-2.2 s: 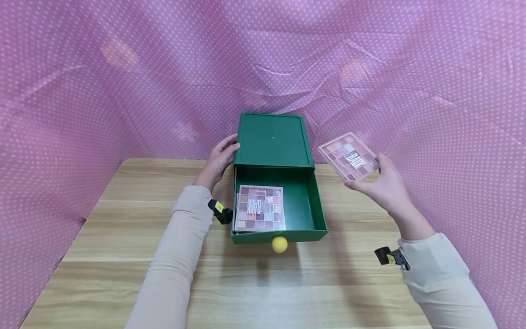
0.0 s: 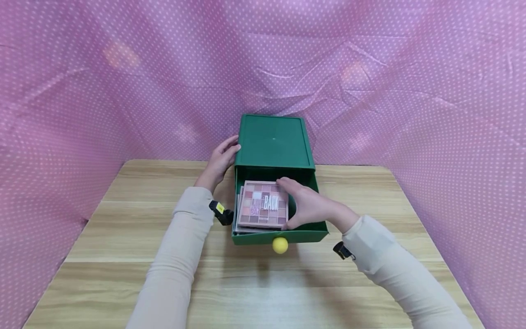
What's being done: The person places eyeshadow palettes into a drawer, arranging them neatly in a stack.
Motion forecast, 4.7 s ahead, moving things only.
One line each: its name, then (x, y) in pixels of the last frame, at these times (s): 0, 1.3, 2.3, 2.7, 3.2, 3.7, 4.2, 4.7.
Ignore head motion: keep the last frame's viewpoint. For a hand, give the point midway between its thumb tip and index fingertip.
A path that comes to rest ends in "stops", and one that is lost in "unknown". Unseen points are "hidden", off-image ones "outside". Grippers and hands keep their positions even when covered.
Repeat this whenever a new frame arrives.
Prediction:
pink eyeshadow palette: (264, 204) (259, 212) (259, 212) (259, 212) (259, 212) (259, 212) (258, 200) (258, 190)
green drawer with yellow knob: (279, 209) (279, 209) (279, 209) (279, 209) (279, 209) (280, 212) (279, 200) (277, 190)
right hand: (275, 202) (284, 200) (262, 277) (261, 274) (269, 254) (271, 252) (271, 238) (268, 225)

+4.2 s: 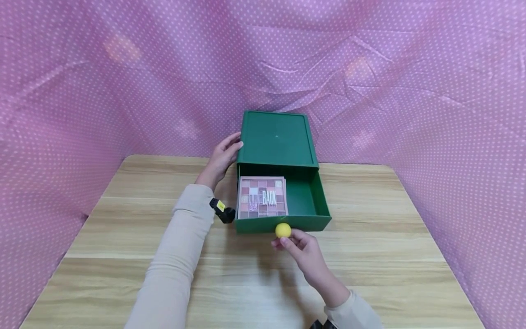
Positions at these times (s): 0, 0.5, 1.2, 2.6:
pink eyeshadow palette: (262, 197) (262, 187) (262, 175) hidden
green drawer with yellow knob: (282, 196) (280, 187) (280, 181) (279, 172)
right hand: (275, 235) (272, 222) (271, 205) (270, 186)

